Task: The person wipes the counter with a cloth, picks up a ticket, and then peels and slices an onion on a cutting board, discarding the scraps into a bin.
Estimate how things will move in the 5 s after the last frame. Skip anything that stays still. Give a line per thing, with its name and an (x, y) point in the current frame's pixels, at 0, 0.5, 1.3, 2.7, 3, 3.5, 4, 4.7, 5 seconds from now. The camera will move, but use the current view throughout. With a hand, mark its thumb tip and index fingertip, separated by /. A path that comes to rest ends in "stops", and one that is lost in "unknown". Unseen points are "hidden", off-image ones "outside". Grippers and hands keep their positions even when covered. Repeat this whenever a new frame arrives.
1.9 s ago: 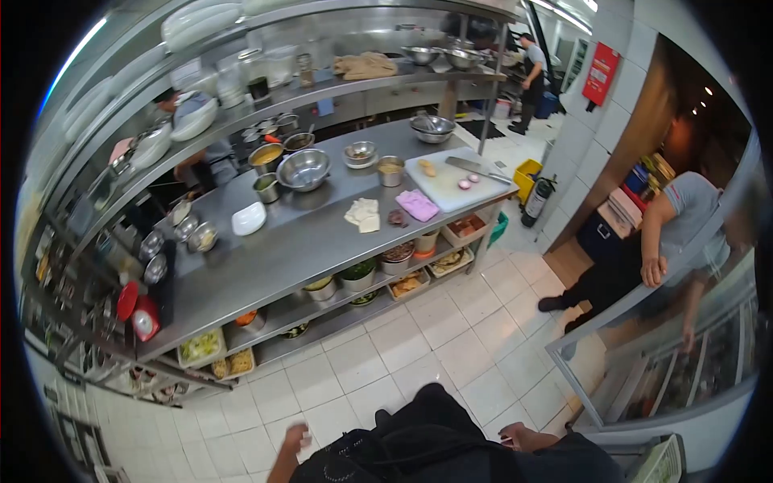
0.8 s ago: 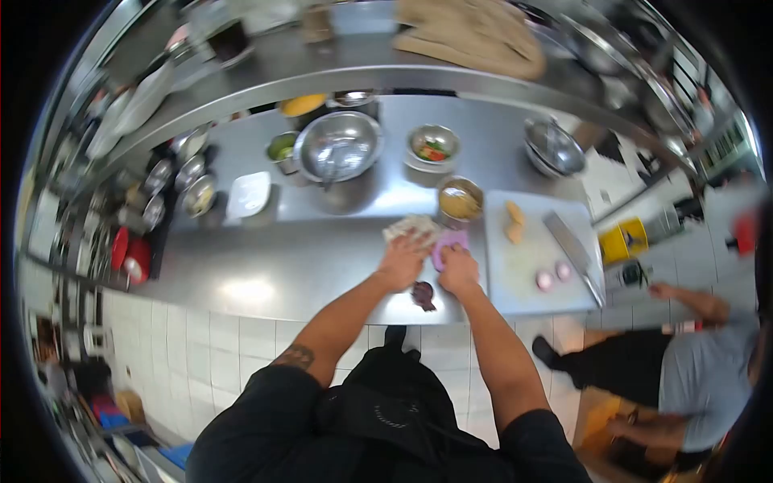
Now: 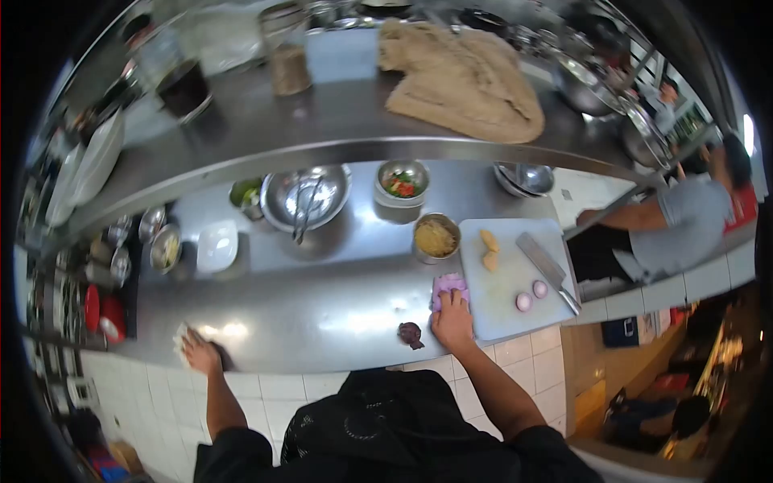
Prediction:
white cloth: (186, 342) (201, 326) (207, 338) stops
purple cloth: (449, 290) (451, 299) (451, 311) stops
tan towel: (463, 82) (463, 82) (570, 288) (296, 476) (265, 421) (340, 331) hidden hidden hidden
left hand: (198, 340)/(186, 327) (222, 333)/(208, 318) (581, 367)/(593, 330) outside (245, 460)/(235, 425) (71, 207)/(88, 209) unknown
right hand: (438, 313)/(445, 294) (447, 323)/(448, 298) (586, 307)/(541, 290) outside/(277, 479) (263, 446)/(258, 421) (308, 349)/(314, 288) unknown

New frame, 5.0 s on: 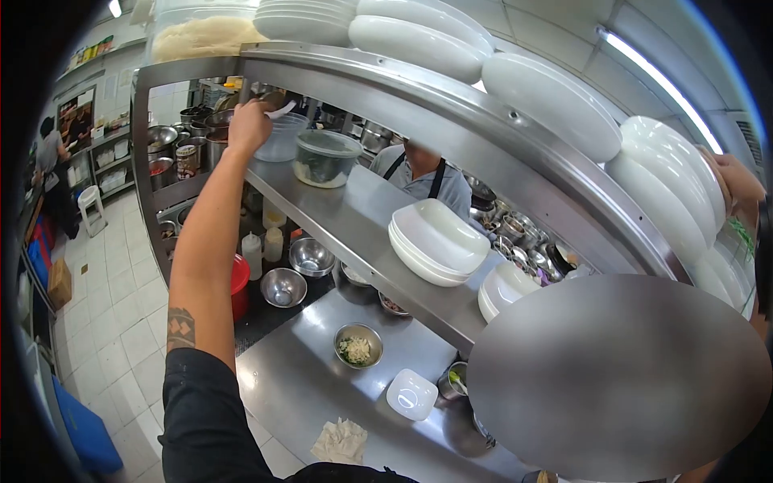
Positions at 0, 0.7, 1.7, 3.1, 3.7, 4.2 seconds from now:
left hand: (263, 114)/(271, 107) (434, 449)/(442, 443) outside outside stops

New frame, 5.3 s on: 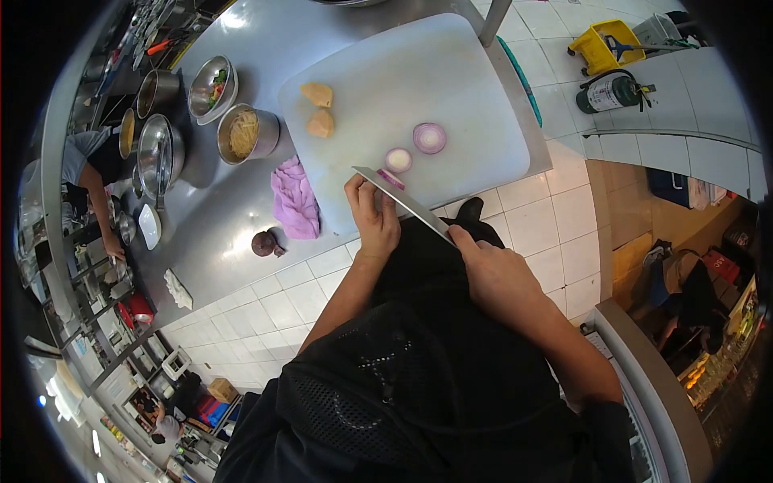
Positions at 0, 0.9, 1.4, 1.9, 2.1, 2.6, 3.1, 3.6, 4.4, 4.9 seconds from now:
steel cleaver: (408, 203) (380, 176) (419, 187) (468, 213) (463, 214) (458, 213) (453, 215) (444, 209) (439, 209) (424, 205)
left hand: (390, 190)/(381, 177) (390, 186)/(382, 178) (372, 198)/(365, 188) (380, 191)/(373, 179) (377, 192)/(369, 185) (379, 191)/(371, 186) (379, 191)/(370, 189) (380, 188)/(371, 191) (381, 134)/(350, 118) (377, 134)/(345, 119)
right hand: (478, 265)/(460, 231) (436, 226)/(428, 207) (454, 227)/(455, 218) (484, 238)/(478, 240) (480, 239)/(471, 235) (475, 237)/(467, 236) (470, 239)/(461, 237) (459, 233)/(452, 232) (450, 237)/(443, 236) (428, 232)/(422, 233)

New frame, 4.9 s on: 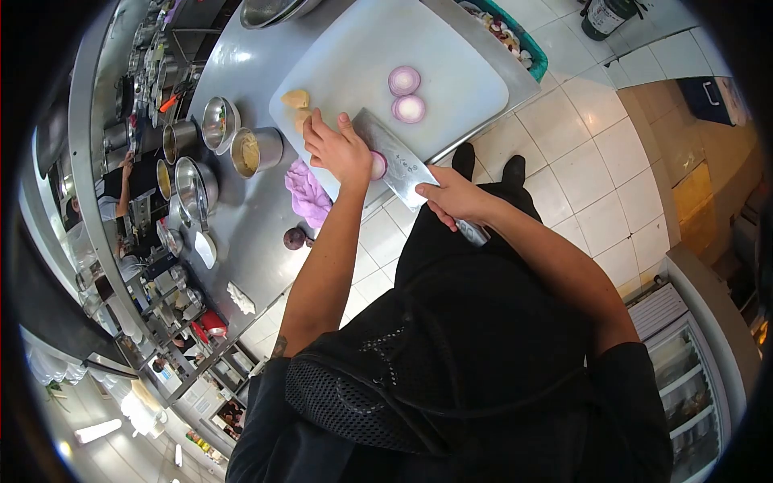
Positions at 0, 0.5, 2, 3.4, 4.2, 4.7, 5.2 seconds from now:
steel cleaver: (401, 164) (392, 160) (353, 143) (451, 139) (444, 164) (291, 136) (408, 111)
peeled red onion half: (374, 165) (372, 164) (361, 160) (388, 105) (332, 129) (296, 148) hidden
peeled red onion half: (405, 81) (405, 81) (405, 81) (404, 81) (340, 101) (301, 119) hidden
cut red onion piece: (408, 109) (408, 109) (408, 109) hidden hidden (339, 107) hidden
left hand: (344, 115)/(315, 112) (328, 122)/(310, 119) (355, 161)/(350, 155) (405, 110)/(391, 90) (412, 104)/(388, 92) (263, 145)/(265, 133) unknown
right hand: (417, 189)/(415, 192) (415, 192)/(415, 187) (409, 176)/(402, 165) (508, 176)/(480, 152) (454, 176)/(449, 165) (362, 207)/(323, 144) (461, 198)/(450, 135)

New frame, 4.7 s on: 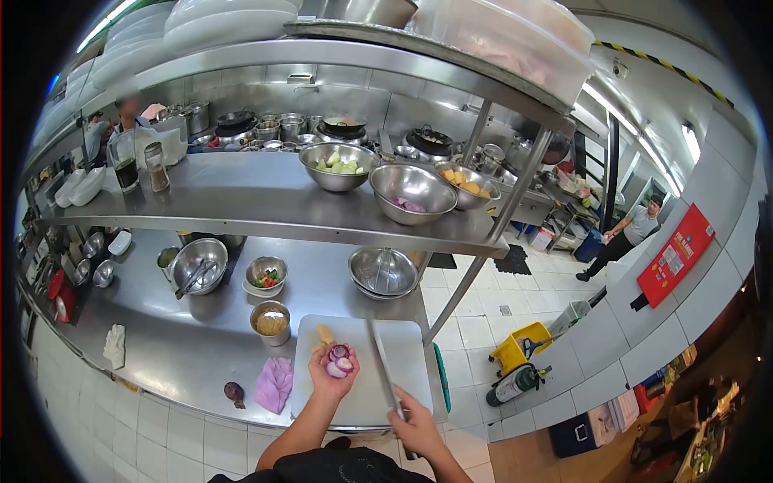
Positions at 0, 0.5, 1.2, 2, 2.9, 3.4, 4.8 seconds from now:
steel cleaver: (385, 372) (411, 396) (407, 407) (415, 407) (425, 405) (420, 396) (434, 377)
unpeeled red onion: (234, 391) (234, 391) (234, 391) (374, 389) (396, 393) (396, 392) (399, 384)
left hand: (325, 346)/(333, 344) (420, 131)/(422, 121) (252, 314)/(250, 308) (375, 387)/(376, 379) (403, 397)/(401, 385) (403, 396)/(400, 385) (405, 390)/(403, 375)
right hand: (388, 415)/(392, 385) (409, 438)/(417, 414) (406, 435)/(409, 423) (412, 433)/(419, 418) (426, 437)/(430, 423) (422, 427)/(427, 421) (443, 406)/(444, 394)

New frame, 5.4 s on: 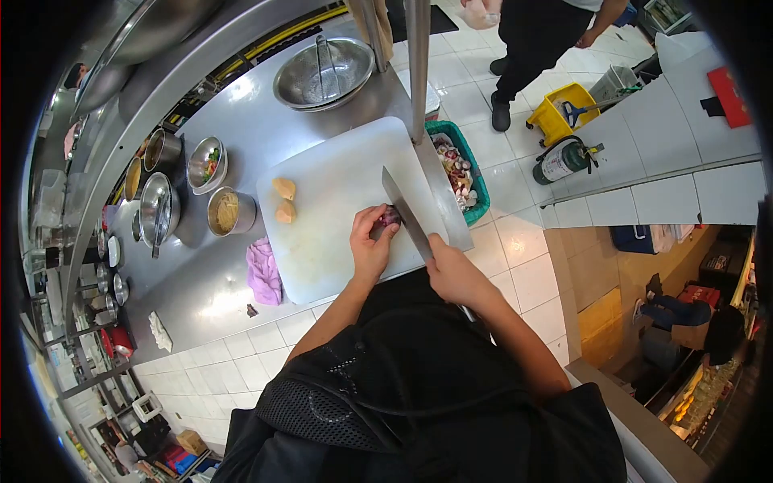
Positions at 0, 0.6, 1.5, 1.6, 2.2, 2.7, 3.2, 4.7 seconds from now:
steel cleaver: (408, 219) (408, 216) (402, 203) (404, 205) (412, 212) (406, 216) (430, 204) (459, 167)
unpeeled red onion: (385, 220) (366, 221) (358, 224) (358, 224) (358, 224) (358, 224) (377, 218) hidden
left hand: (398, 226)/(386, 206) (371, 226)/(363, 208) (253, 313)/(252, 308) (255, 295)/(253, 291) (424, 175)/(436, 151) (358, 233)/(344, 219) (375, 227)/(368, 211) (469, 173)/(461, 175)
right hand: (429, 258)/(431, 246) (431, 254)/(428, 235) (425, 248)/(426, 230) (425, 249)/(427, 231) (428, 250)/(430, 228) (410, 265)/(415, 242) (418, 252)/(431, 222) (483, 170)/(479, 165)

